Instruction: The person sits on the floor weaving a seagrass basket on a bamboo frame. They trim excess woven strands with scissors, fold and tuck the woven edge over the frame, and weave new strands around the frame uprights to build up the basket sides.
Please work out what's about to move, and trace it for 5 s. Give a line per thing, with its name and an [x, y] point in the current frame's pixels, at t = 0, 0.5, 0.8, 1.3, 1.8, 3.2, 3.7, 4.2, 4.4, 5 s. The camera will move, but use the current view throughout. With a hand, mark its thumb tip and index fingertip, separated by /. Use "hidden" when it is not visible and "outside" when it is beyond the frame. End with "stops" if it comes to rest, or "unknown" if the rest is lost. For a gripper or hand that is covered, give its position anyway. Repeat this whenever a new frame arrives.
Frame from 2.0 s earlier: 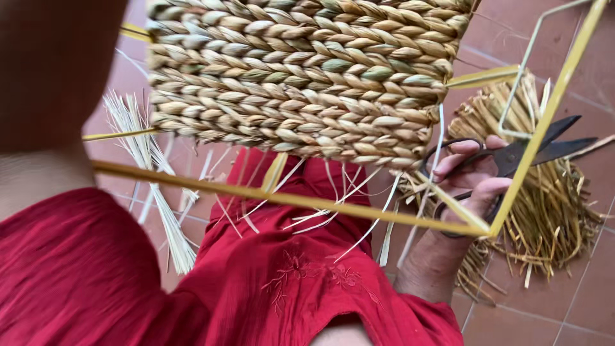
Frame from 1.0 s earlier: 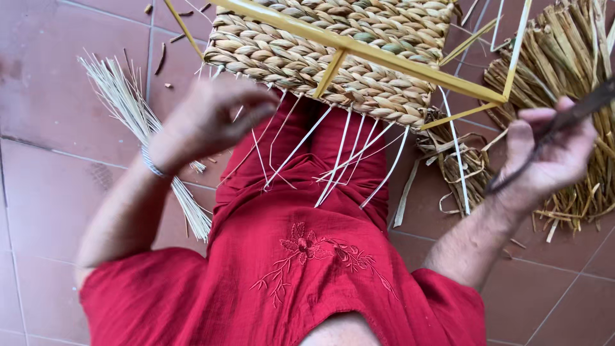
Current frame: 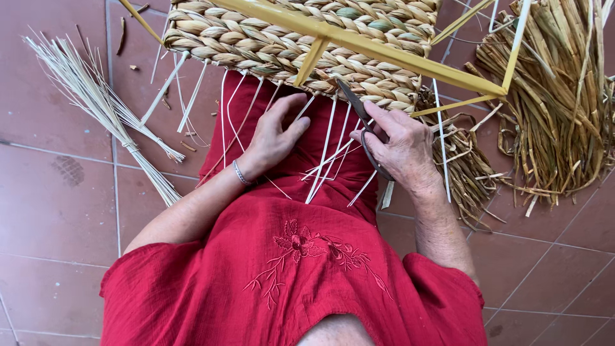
black metal scissors: [367, 123] [371, 128] [363, 127] [356, 121] [362, 116] [350, 117] [346, 120] [350, 125] stops
left hand: [306, 120]/[303, 96] [315, 87]/[321, 90] [314, 79]/[324, 84] [314, 78]/[324, 82] [312, 76]/[322, 82] [315, 85]/[321, 85] stops
right hand: [355, 137]/[367, 102] [358, 150]/[375, 111] [351, 144]/[365, 107] [342, 142]/[354, 104] [348, 141]/[363, 101] [334, 136]/[350, 96] [333, 136]/[346, 98] [339, 139]/[350, 104] [339, 142]/[350, 107] [330, 144]/[349, 104]

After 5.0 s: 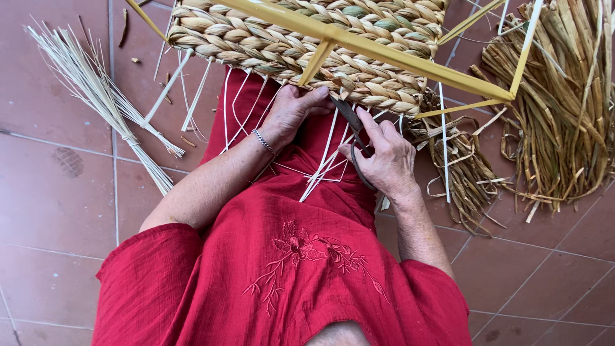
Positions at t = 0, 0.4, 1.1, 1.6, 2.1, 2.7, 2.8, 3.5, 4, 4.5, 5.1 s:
woven seagrass basket on a yellow frame: [307, 40] [305, 44] [299, 43] [302, 44] [300, 43] [302, 42] [303, 41] [302, 40] [296, 46] [294, 45] [291, 42]
black metal scissors: [357, 131] [350, 132] [408, 148] [360, 119] [356, 120] [358, 120] [357, 121] [343, 115] [373, 142] [370, 133] [366, 136]
left hand: [323, 91]/[328, 86] [324, 94]/[328, 90] [319, 90]/[321, 87] [317, 84]/[322, 88] [317, 88]/[322, 87] [320, 83]/[325, 85] [319, 83]/[325, 86] [320, 89]/[328, 90] [322, 86]/[325, 87] [315, 87]/[317, 90] [313, 90]/[313, 91]
right hand: [338, 149]/[359, 109] [334, 146]/[354, 108] [385, 153]/[410, 121] [350, 137]/[357, 100] [351, 136]/[351, 102] [351, 135]/[354, 99] [349, 137]/[353, 103] [354, 125]/[357, 102] [356, 156]/[373, 118] [352, 151]/[378, 111] [356, 150]/[366, 117]

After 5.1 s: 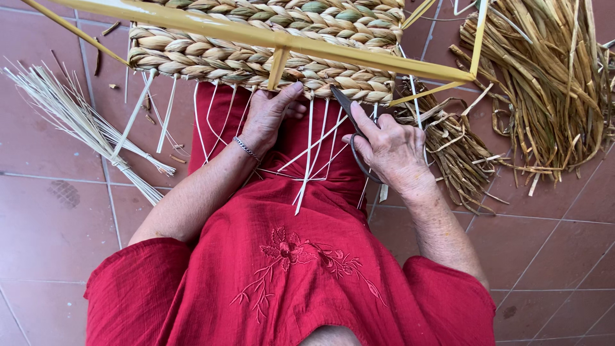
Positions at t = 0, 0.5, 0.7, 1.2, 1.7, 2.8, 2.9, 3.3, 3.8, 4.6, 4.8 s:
woven seagrass basket on a yellow frame: [267, 40] [263, 38] [267, 37] [273, 33] [272, 32] [275, 5] stops
black metal scissors: [357, 125] [349, 122] [360, 125] [321, 102] [315, 104] [289, 42] [279, 37] [258, 30] [258, 33] [257, 37] [259, 40]
left hand: [297, 86]/[298, 87] [296, 85]/[298, 84] [294, 85]/[298, 83] [268, 110]/[269, 92] [275, 86]/[283, 75] [230, 22]/[226, 15] [213, 7]/[215, 3] [207, 4]/outside outside outside outside
right hand: [348, 141]/[353, 105] [345, 134]/[350, 98] [347, 141]/[355, 99] [316, 122]/[316, 83] [311, 115]/[315, 88] [294, 66]/[302, 27] [291, 61]/[301, 27] [272, 56]/[258, 12] [268, 63]/[282, 18] [267, 65]/[277, 25] [265, 68]/[277, 33]

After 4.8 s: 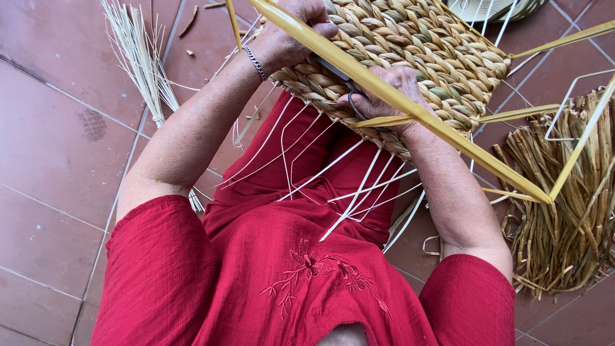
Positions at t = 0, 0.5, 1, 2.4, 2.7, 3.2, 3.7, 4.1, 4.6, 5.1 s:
woven seagrass basket on a yellow frame: [380, 63] [379, 61] [379, 70] [377, 67] [379, 68] [375, 74] [372, 79] [375, 84] [380, 72] [389, 77]
black metal scissors: [348, 83] [346, 80] [409, 132] [316, 134] [324, 144] [351, 166] [342, 160] [371, 180] [355, 183] [392, 246]
left hand: [333, 29]/[324, 31] [335, 23]/[325, 25] [314, 52]/[316, 53] [293, 83]/[288, 81] [283, 71]/[281, 67] [331, 99]/[329, 91] [327, 93]/[326, 89] [323, 110]/[330, 102] [311, 110]/[326, 100] [317, 93]/[323, 87]
right hand: [343, 106]/[365, 84] [339, 101]/[360, 80] [390, 134]/[418, 91] [330, 119]/[305, 127] [348, 136]/[315, 133] [376, 154]/[336, 149] [365, 147]/[320, 149] [386, 174]/[351, 163] [346, 179]/[337, 163] [376, 215]/[375, 187]

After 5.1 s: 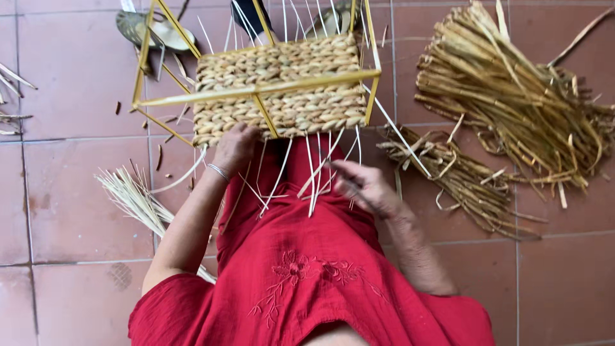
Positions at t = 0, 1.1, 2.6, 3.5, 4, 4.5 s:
woven seagrass basket on a yellow frame: [281, 88] [288, 118] [278, 115] [255, 82] [253, 83] [227, 43]
black metal scissors: [348, 181] [382, 209] [388, 204] stops
left hand: [257, 137]/[259, 132] [153, 155]/[156, 145] [297, 146]/[298, 140] [307, 114]/[308, 99] [283, 53]/[294, 49] outside
right hand: [343, 182]/[334, 166] [369, 212]/[393, 196] [364, 133]/[370, 116] [348, 103]/[348, 87] [373, 78]/[351, 76] [312, 84]/[309, 74]

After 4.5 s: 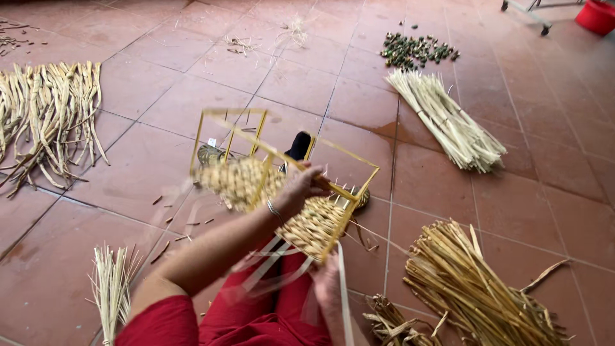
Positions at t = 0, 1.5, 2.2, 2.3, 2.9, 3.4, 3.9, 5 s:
woven seagrass basket on a yellow frame: [277, 197] [285, 190] [295, 228] [295, 229] [297, 232] [305, 232] [322, 214] [292, 235]
right hand: [322, 242]/[321, 235] [386, 228]/[371, 224] [364, 257]/[361, 251] [369, 256]/[361, 253] [379, 272]/[376, 264] [388, 254]/[383, 250] [410, 237]/[408, 233] [369, 239]/[364, 252]

